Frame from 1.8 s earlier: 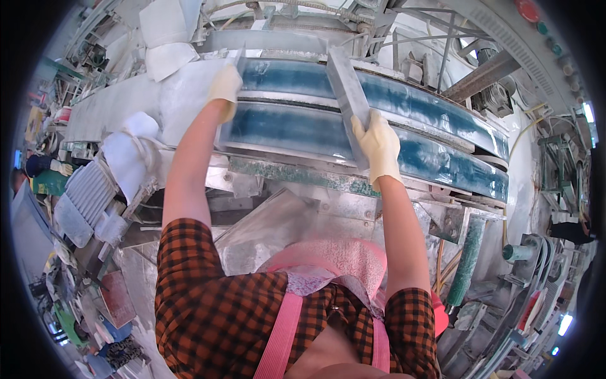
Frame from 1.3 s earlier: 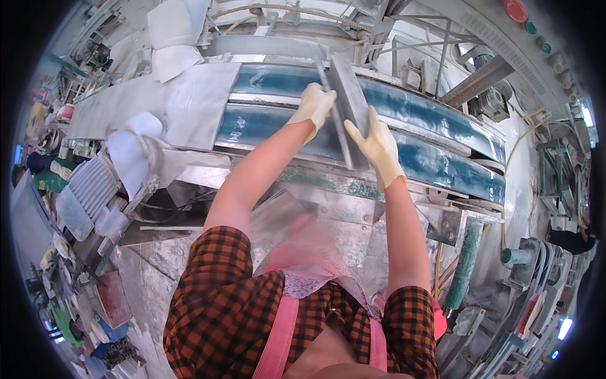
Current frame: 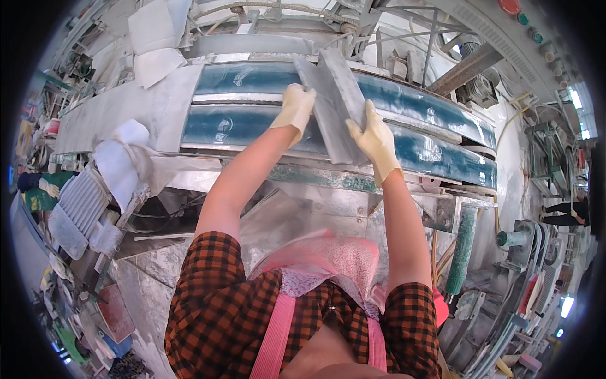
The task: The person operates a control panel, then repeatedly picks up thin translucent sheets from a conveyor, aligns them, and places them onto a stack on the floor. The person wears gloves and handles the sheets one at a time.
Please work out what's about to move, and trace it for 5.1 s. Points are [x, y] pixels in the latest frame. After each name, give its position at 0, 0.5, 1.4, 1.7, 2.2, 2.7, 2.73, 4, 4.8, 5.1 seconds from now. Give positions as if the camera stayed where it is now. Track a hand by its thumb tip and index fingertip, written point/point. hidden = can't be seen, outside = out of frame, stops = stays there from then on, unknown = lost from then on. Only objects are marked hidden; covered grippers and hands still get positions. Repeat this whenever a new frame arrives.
stack of grey marble tiles: [345, 97] [348, 104] [331, 128] [333, 131] [339, 128] [351, 124] [351, 124] [224, 347] [185, 361] [168, 361]
left hand: [313, 91]/[310, 94] [334, 63]/[358, 56] [284, 136]/[272, 93] [285, 143]/[280, 104] [292, 134]/[293, 113] [299, 140]/[293, 107] [299, 140]/[294, 106] [218, 373]/[224, 365] [205, 377]/[207, 369] [185, 374]/[187, 365]
right hand: [342, 121]/[372, 102] [343, 133]/[370, 107] [370, 159]/[395, 131] [373, 165]/[391, 133] [377, 157]/[396, 126] [393, 159]/[405, 137] [395, 160]/[407, 137] [197, 317]/[204, 307] [167, 357]/[173, 349] [152, 359]/[156, 351]

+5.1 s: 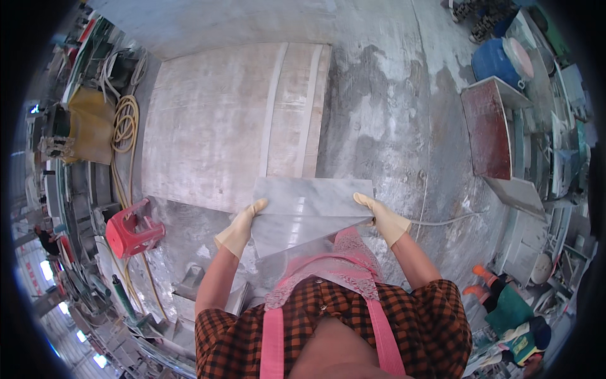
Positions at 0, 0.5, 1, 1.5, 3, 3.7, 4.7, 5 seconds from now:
stack of grey marble tiles: [309, 208] [279, 200] [296, 90] [300, 55] [302, 49] [305, 43] [308, 42] [311, 42]
left hand: [265, 200]/[273, 202] [237, 210]/[248, 209] [267, 91]/[265, 105] [267, 51]/[269, 57] [272, 38]/[273, 47] [274, 39]/[270, 38] [276, 35]/[274, 37] [276, 41]/[273, 40]
right hand: [354, 196]/[348, 201] [311, 167]/[310, 174] [321, 71]/[324, 81] [326, 58]/[332, 49] [332, 42]/[333, 51] [338, 41]/[343, 45] [335, 45]/[341, 42] [342, 43]/[345, 41]

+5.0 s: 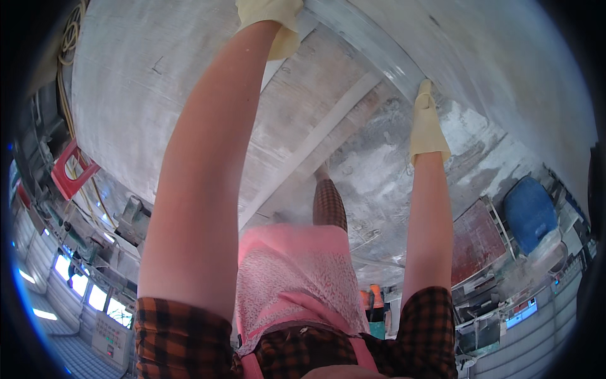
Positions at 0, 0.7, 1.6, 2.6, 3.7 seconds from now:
left hand: outside [221, 256]/[221, 253] [259, 277]/[264, 276] [301, 297]/[303, 291] [283, 302]/[285, 299]
right hand: [420, 96]/[428, 83] [385, 247]/[384, 246] [455, 242]/[450, 238] [351, 248]/[361, 233] [331, 231]/[337, 226]

